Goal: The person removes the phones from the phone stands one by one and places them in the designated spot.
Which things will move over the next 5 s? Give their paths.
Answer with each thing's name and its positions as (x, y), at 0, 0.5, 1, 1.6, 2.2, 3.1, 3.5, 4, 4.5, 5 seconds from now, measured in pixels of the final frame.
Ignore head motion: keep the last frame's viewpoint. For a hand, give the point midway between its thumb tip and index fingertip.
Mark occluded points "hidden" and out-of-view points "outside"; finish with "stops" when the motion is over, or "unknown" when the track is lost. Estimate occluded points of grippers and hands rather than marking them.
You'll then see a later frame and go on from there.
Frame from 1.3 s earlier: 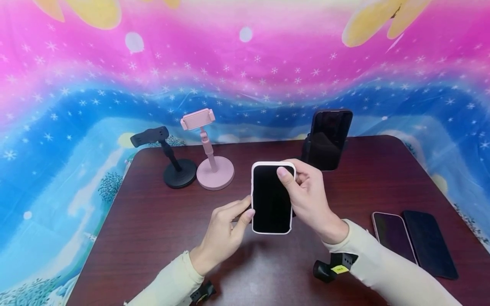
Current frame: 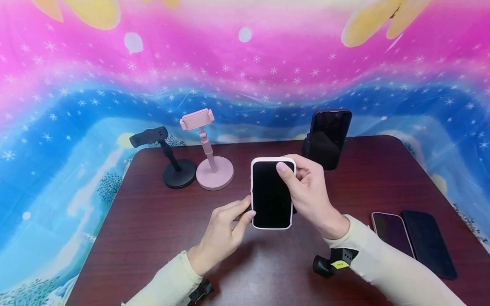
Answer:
phone in white case: (273, 193) (274, 191) (274, 189) (275, 188) (276, 186) (276, 184) (277, 182) (278, 181) stops
right hand: (277, 167) (278, 163) (279, 162) (279, 160) (281, 158) (282, 155) (282, 152) (283, 151) stops

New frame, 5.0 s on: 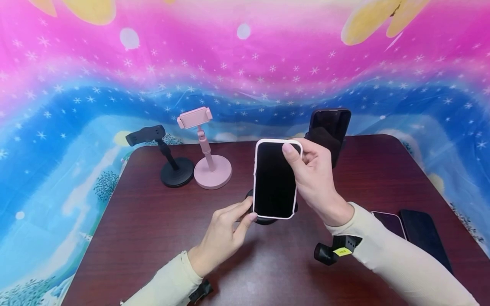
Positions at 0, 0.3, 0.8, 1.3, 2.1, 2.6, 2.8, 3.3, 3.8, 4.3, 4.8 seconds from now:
phone in white case: (276, 178) (277, 178) (277, 177) (279, 176) (285, 174) (291, 176) (295, 177) (305, 180) (320, 184) (331, 188) (338, 194)
right hand: (283, 147) (283, 147) (284, 146) (287, 142) (295, 139) (301, 140) (304, 141) (316, 143) (332, 148) (343, 154) (349, 163)

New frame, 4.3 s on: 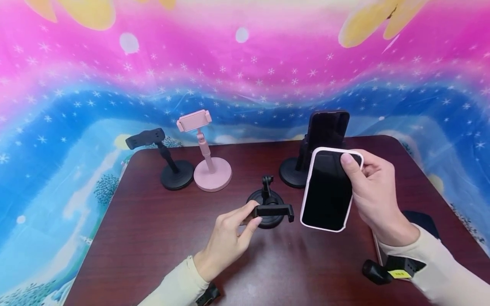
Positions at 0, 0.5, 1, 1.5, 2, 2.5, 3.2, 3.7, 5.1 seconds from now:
phone in white case: (330, 190) (338, 195) (344, 200) (349, 203) (354, 208) (354, 210) (358, 214) (360, 217) (360, 224)
black phone stand with hinged clamp: (268, 206) (268, 206) (268, 206) (268, 206) (268, 206) (267, 206) (260, 196) (254, 185) (251, 165)
left hand: (264, 213) (263, 213) (263, 213) (263, 214) (264, 212) (261, 206) (251, 188) (247, 175) (245, 156)
right hand: (341, 155) (347, 164) (354, 170) (360, 173) (363, 180) (364, 184) (367, 187) (367, 192) (364, 200)

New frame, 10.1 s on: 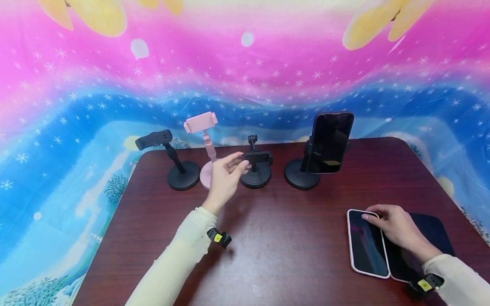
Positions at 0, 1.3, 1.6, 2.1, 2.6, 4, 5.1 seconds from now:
left hand: (249, 158) (245, 164) (248, 170) (263, 183) (276, 188) (289, 175) (306, 156)
right hand: (367, 215) (366, 212) (367, 209) (360, 207) (347, 204) (342, 176) (349, 151)

